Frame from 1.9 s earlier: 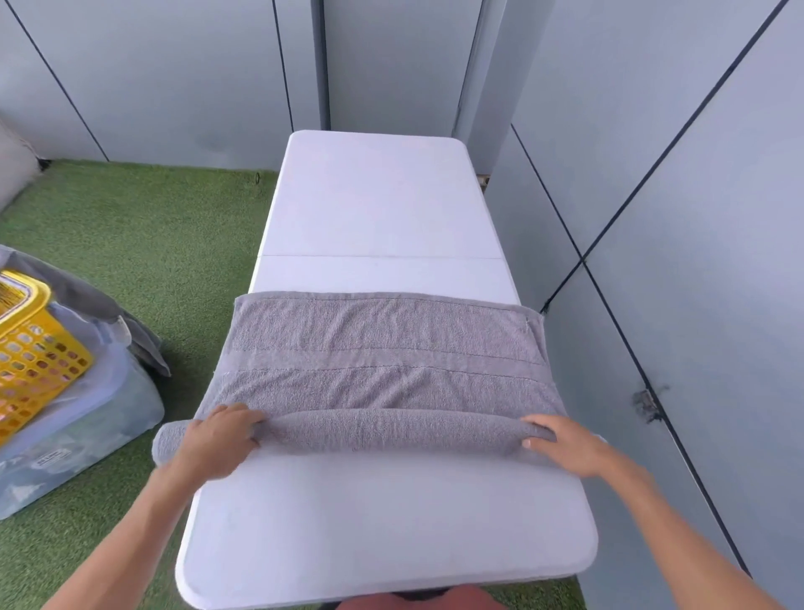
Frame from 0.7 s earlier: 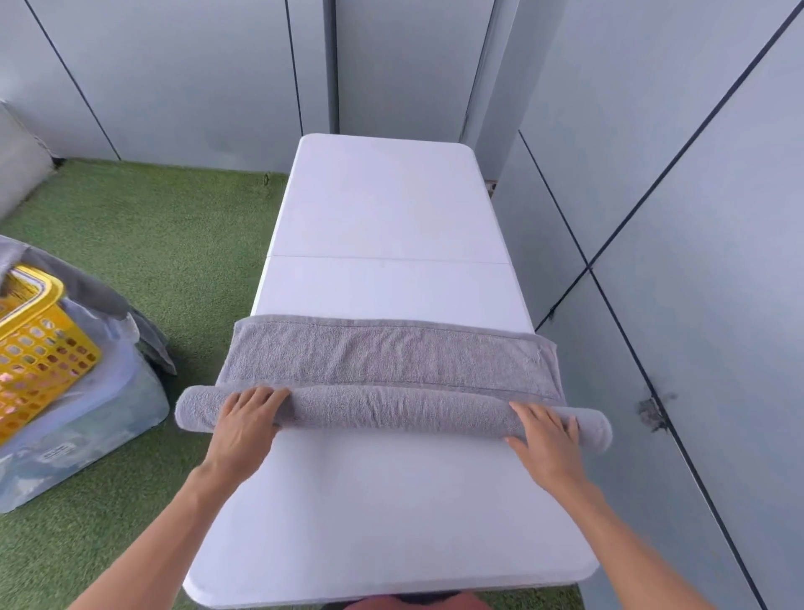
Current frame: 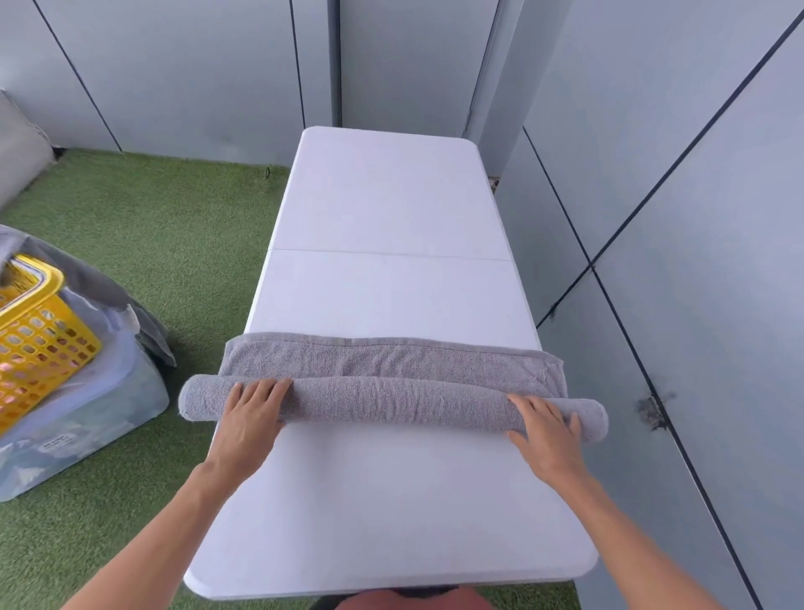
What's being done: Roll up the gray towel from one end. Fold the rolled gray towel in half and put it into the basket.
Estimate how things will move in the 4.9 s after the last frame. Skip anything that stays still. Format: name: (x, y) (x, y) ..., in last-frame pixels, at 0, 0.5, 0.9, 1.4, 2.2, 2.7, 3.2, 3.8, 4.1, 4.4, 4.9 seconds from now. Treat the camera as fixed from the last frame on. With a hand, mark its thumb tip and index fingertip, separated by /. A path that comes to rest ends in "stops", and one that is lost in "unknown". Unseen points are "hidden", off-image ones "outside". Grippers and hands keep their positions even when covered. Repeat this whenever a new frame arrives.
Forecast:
gray towel: (393, 390) (395, 395) (392, 429) (395, 411) (419, 425) (378, 408) outside outside outside outside outside
left hand: (276, 440)/(283, 392) (283, 402)/(284, 368) (270, 442)/(282, 408) (274, 423)/(275, 385) (418, 458)/(404, 477) (378, 444)/(365, 470) outside outside outside outside outside
right hand: (508, 428)/(509, 394) (507, 415)/(515, 385) (512, 460)/(511, 443) (529, 437)/(540, 411) (410, 489)/(461, 416) (365, 483)/(415, 410) outside/(34, 394) outside outside outside outside

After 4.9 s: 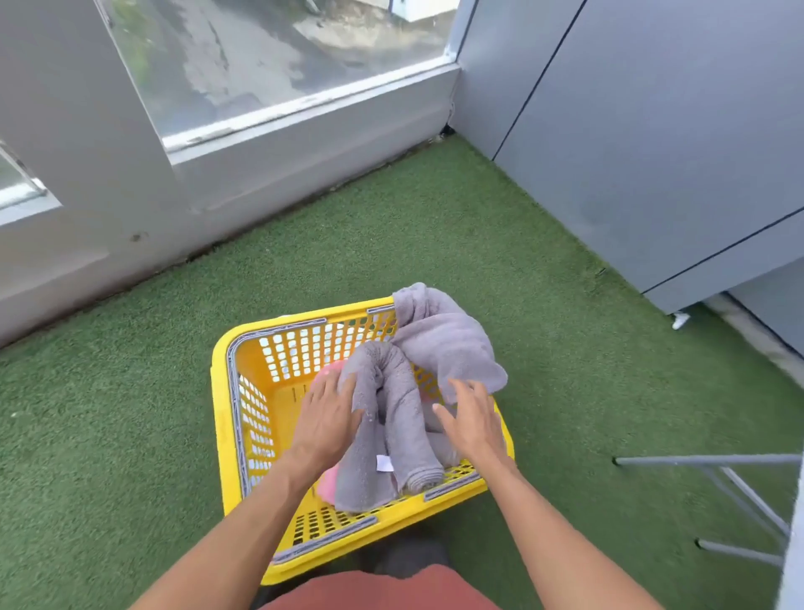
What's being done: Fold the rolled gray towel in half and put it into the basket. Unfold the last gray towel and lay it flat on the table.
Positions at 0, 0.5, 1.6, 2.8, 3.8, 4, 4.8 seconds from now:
gray towel: (446, 340) (449, 346) (696, 274) outside outside outside outside
left hand: (362, 409)/(352, 371) (451, 324)/(447, 315) outside outside outside outside outside
right hand: (434, 406)/(449, 382) (485, 314)/(480, 303) outside outside outside outside outside

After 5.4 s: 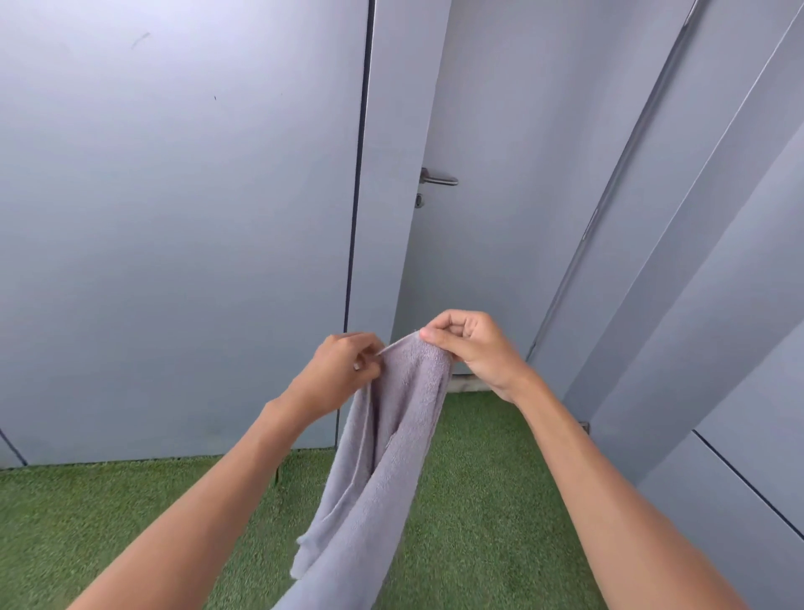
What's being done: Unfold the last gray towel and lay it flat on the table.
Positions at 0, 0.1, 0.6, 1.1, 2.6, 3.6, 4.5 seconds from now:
gray towel: (374, 472) (380, 465) (392, 467) (380, 473) (409, 492) (392, 499) (442, 567)
left hand: (373, 364)/(378, 363) (351, 362)/(359, 360) (379, 322)/(387, 329) (389, 369)/(383, 374) (390, 365)/(380, 362) (410, 365)/(403, 373) (443, 477)/(429, 473)
right hand: (423, 333)/(422, 339) (430, 322)/(430, 329) (434, 353)/(429, 339) (438, 332)/(434, 335) (394, 346)/(397, 352) (430, 394)/(443, 405) (632, 575)/(632, 586)

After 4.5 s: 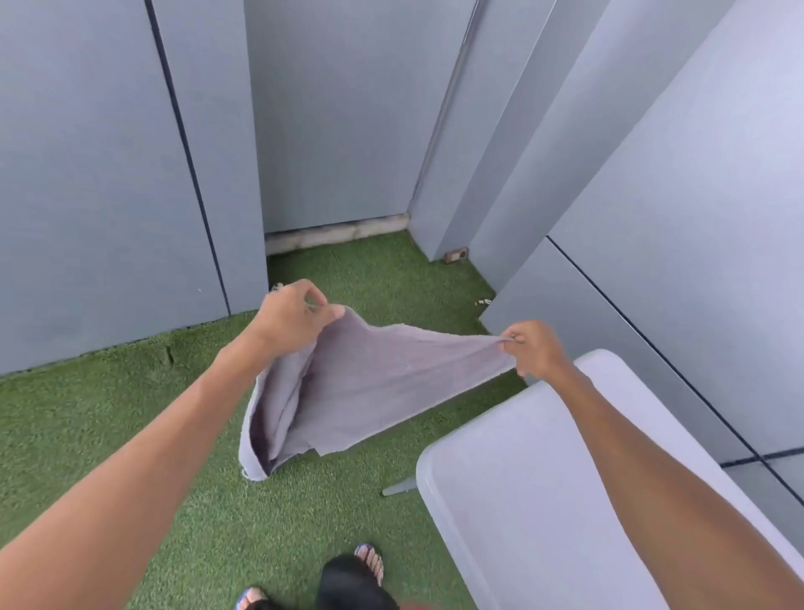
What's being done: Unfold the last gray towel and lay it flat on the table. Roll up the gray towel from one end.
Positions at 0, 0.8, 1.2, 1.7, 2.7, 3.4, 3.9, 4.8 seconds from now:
gray towel: (352, 384) (486, 394) (490, 413) (565, 432) outside outside outside outside
left hand: (340, 308)/(324, 308) (434, 457)/(439, 450) (450, 477)/(454, 475) (494, 566)/(502, 569) outside outside outside outside
right hand: (504, 346)/(503, 354) (630, 334)/(633, 343) (637, 367)/(633, 372) (698, 433)/(689, 435) outside outside outside outside

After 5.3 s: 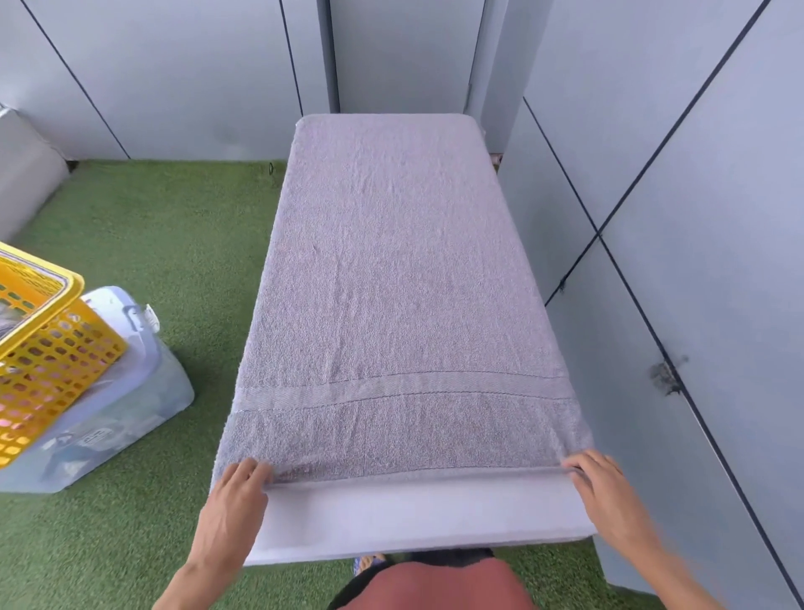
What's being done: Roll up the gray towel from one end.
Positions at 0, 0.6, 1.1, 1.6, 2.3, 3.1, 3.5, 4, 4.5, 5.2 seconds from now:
left hand: (244, 515)/(265, 497) (241, 484)/(247, 475) (213, 490)/(235, 473) (213, 496)/(227, 484) (223, 514)/(242, 495) (222, 526)/(244, 478) (214, 490)/(229, 480) (215, 507)/(235, 478) (234, 497)/(238, 474) (214, 465)/(223, 449)
right hand: (574, 479)/(565, 477) (572, 469)/(575, 468) (584, 476)/(573, 472) (575, 491)/(569, 472) (598, 481)/(584, 477) (584, 488)/(574, 465) (599, 474)/(583, 473) (587, 472)/(576, 465) (586, 474)/(575, 456) (579, 443)/(570, 437)

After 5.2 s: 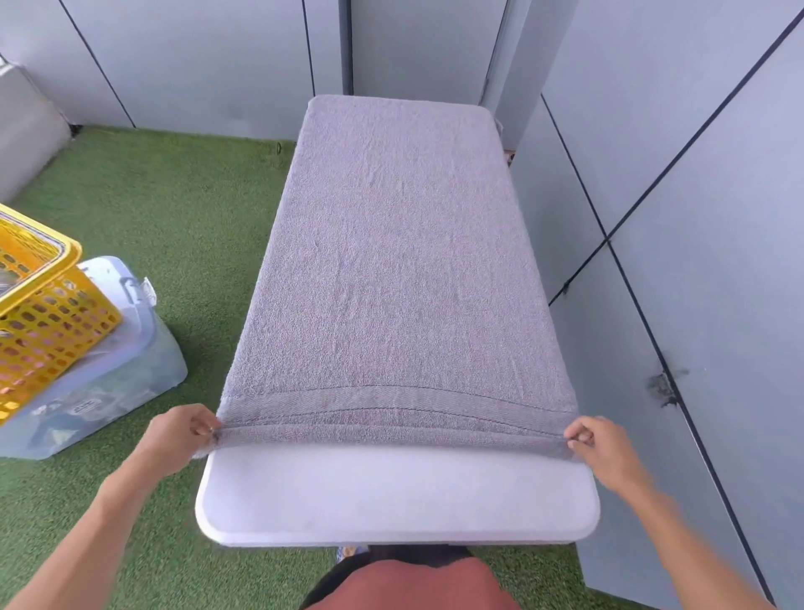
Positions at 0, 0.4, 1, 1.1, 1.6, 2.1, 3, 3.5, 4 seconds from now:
left hand: (204, 444)/(214, 429) (216, 467)/(228, 444) (212, 442)/(236, 434) (219, 432)/(233, 425) (231, 448)/(244, 425) (233, 423)/(242, 411) (238, 420)/(253, 413) (237, 435)/(254, 406) (237, 412)/(249, 409)
right hand: (575, 448)/(567, 442) (566, 476)/(565, 453) (587, 463)/(569, 457) (580, 453)/(572, 440) (569, 456)/(561, 436) (563, 439)/(557, 429) (571, 444)/(563, 432) (567, 443)/(561, 423) (568, 435)/(564, 426)

